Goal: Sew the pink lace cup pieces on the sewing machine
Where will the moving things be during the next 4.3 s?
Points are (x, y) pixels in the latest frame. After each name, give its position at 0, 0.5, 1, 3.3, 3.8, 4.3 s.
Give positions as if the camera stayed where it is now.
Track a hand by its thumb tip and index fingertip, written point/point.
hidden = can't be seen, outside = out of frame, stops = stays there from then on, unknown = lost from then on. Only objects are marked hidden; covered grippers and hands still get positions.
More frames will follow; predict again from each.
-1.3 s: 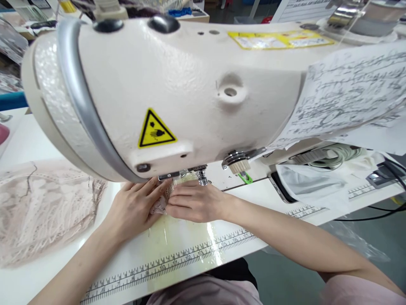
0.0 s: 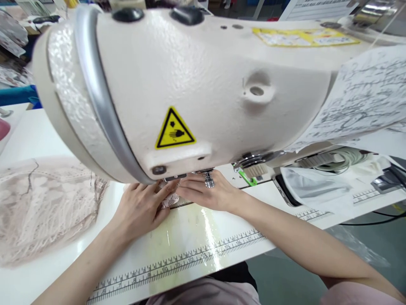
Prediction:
left hand: (166, 199)/(175, 181) (167, 199)/(175, 188) (163, 195)/(165, 191) (165, 190)/(168, 181) (168, 192)/(169, 181) (168, 190)/(165, 182)

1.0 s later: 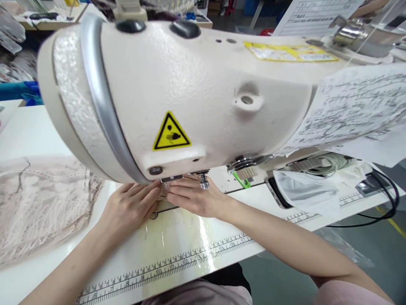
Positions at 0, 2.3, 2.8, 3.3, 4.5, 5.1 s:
pink lace cup piece: (162, 193) hidden hidden hidden (117, 173) (127, 170)
pink lace cup piece: (42, 204) (42, 204) (42, 204) (42, 204) (42, 204) (29, 201)
left hand: (159, 197)/(161, 192) (160, 191)/(164, 182) (164, 193)/(165, 182) (164, 191)/(161, 184) (161, 191)/(161, 180) (56, 205)/(64, 207)

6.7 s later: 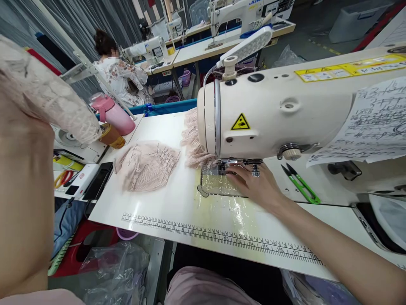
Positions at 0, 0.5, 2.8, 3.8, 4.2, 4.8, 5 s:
pink lace cup piece: hidden (168, 205) (216, 199) (214, 182) (218, 177) (218, 177) (221, 181)
right hand: (229, 173)/(228, 168) (231, 170)/(230, 167) (241, 170)/(226, 167) (236, 199)/(237, 201) (235, 197)/(239, 198) (230, 188)/(228, 189) (230, 187)/(225, 188)

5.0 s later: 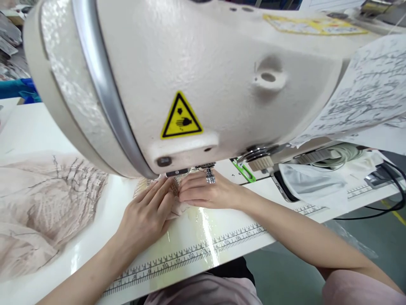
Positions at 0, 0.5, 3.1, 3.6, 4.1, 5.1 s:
pink lace cup piece: (173, 191) (174, 191) (168, 189) (172, 185) (174, 182) (169, 187)
left hand: (177, 207)/(174, 194) (177, 205)/(175, 189) (165, 193)/(171, 177) (168, 193)/(173, 176) (171, 193)/(178, 179) (164, 194)/(168, 191)

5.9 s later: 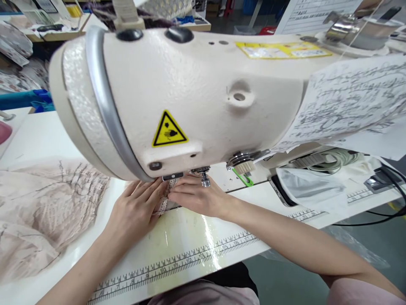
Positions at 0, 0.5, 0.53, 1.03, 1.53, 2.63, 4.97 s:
right hand: (176, 191)/(171, 198) (177, 189)/(171, 195) (177, 189)/(172, 195) (181, 183)/(177, 190) unknown

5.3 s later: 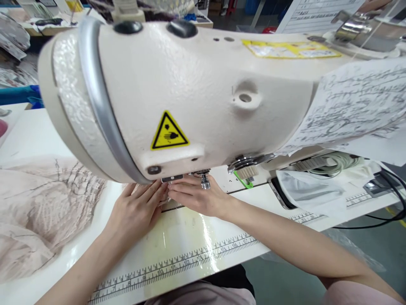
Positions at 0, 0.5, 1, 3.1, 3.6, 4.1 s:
pink lace cup piece: (166, 196) (163, 195) (157, 190) (128, 184) (126, 185) (124, 184)
right hand: (180, 187)/(174, 190) (175, 188)/(171, 190) (169, 192)/(166, 194) (177, 187)/(174, 179) (173, 193)/(170, 187) (172, 192)/(167, 181)

